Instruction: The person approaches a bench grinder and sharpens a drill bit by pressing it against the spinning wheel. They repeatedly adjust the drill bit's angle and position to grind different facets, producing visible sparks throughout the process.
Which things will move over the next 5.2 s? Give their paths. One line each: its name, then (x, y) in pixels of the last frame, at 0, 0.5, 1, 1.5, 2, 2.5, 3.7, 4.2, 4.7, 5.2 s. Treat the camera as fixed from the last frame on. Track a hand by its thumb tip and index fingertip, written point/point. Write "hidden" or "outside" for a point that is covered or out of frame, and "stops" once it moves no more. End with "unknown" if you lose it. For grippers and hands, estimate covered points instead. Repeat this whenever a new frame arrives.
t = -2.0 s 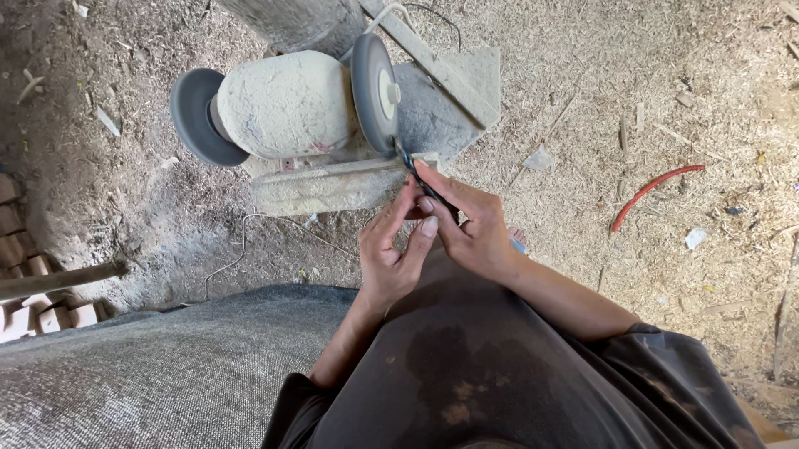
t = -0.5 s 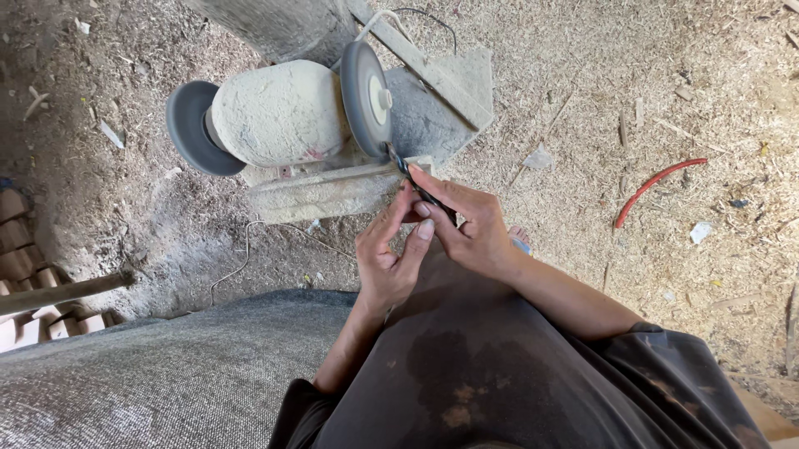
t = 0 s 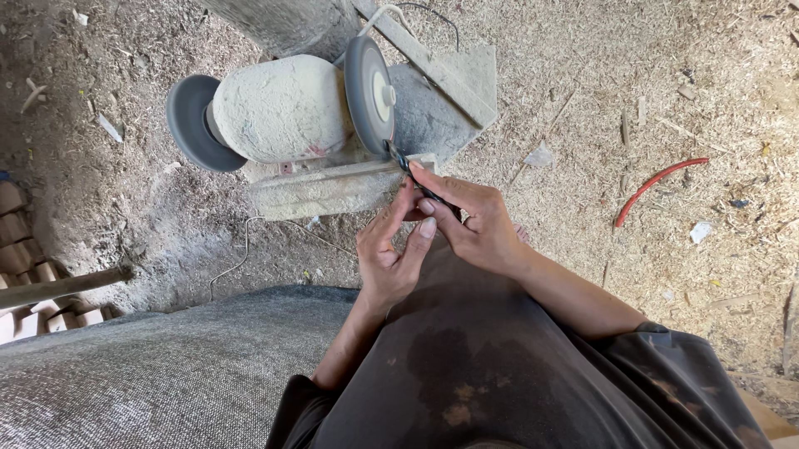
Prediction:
dark twist drill bit: (413, 178) (415, 180) (436, 189) (430, 181) (417, 178) stops
left hand: (430, 222)/(408, 180) (431, 225)/(407, 182) (439, 229)/(426, 194) (440, 226)/(423, 187) (432, 226)/(411, 180) stops
right hand: (424, 208)/(414, 166) (424, 207)/(414, 166) (449, 203)/(431, 170) (442, 203)/(430, 167) (427, 200)/(417, 163) stops

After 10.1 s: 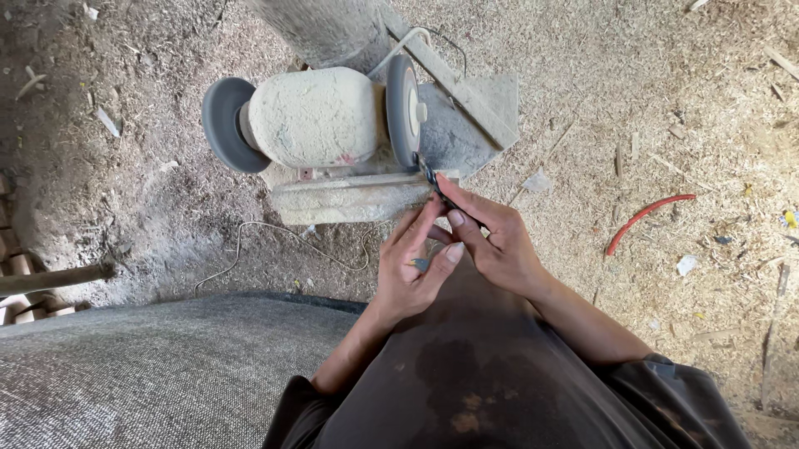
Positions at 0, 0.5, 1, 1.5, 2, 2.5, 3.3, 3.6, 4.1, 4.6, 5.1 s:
left hand: (457, 247)/(438, 197) (457, 246)/(440, 198) (463, 253)/(449, 205) (460, 252)/(440, 201) (460, 251)/(445, 199) (459, 249)/(444, 200) (457, 249)/(442, 200) (446, 247)/(438, 201) (439, 237)/(428, 192) (447, 238)/(436, 192) (459, 249)/(444, 202)
right hand: (452, 216)/(441, 179) (454, 217)/(441, 183) (454, 225)/(458, 186) (456, 230)/(448, 193) (455, 221)/(451, 181) (458, 219)/(449, 182) (455, 219)/(449, 181) (453, 219)/(444, 184) (443, 214)/(440, 173) (447, 217)/(443, 176) (456, 218)/(449, 182)

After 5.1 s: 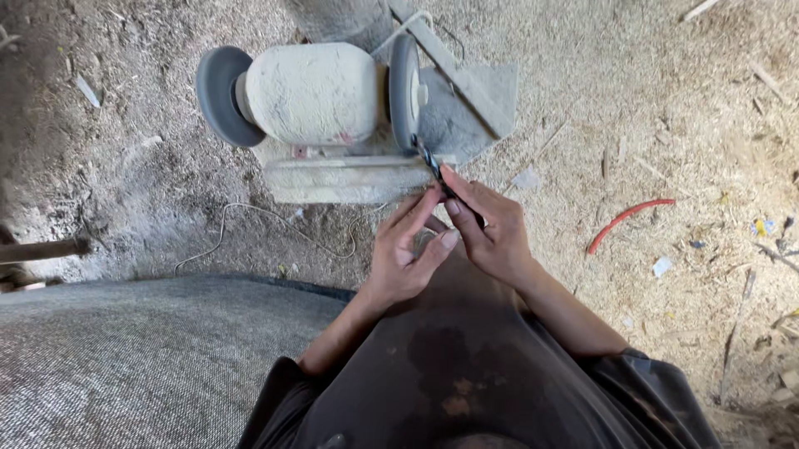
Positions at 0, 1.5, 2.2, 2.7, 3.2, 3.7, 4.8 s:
dark twist drill bit: (439, 176) (437, 178) (437, 177) (435, 177) (438, 181) (435, 176) (458, 187)
left hand: (451, 234)/(439, 186) (450, 235)/(436, 185) (449, 237)/(436, 184) (447, 234)/(433, 184) (447, 236)/(434, 186) (447, 233)/(433, 183) (464, 244)/(457, 199)
right hand: (450, 203)/(445, 166) (447, 205)/(442, 167) (447, 205)/(443, 167) (444, 206)/(441, 168) (446, 206)/(442, 169) (445, 204)/(442, 166) (477, 210)/(458, 178)

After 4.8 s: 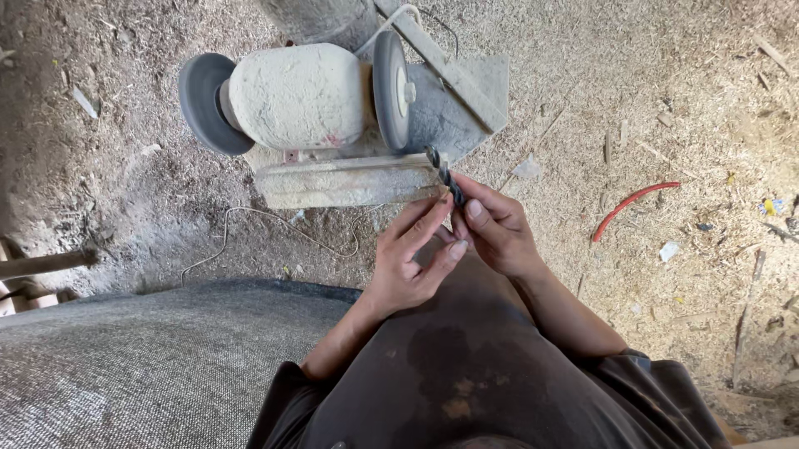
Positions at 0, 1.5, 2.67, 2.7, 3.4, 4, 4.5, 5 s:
dark twist drill bit: (452, 186) (431, 175) stops
left hand: (460, 244)/(450, 198) (447, 237)/(431, 185) (439, 234)/(424, 190) (438, 233)/(423, 189) (438, 231)/(424, 185) (448, 233)/(431, 184) stops
right hand: (473, 208)/(453, 176) (445, 203)/(437, 169) (441, 206)/(435, 169) (439, 207)/(434, 169) (436, 209)/(434, 165) (443, 204)/(436, 169) stops

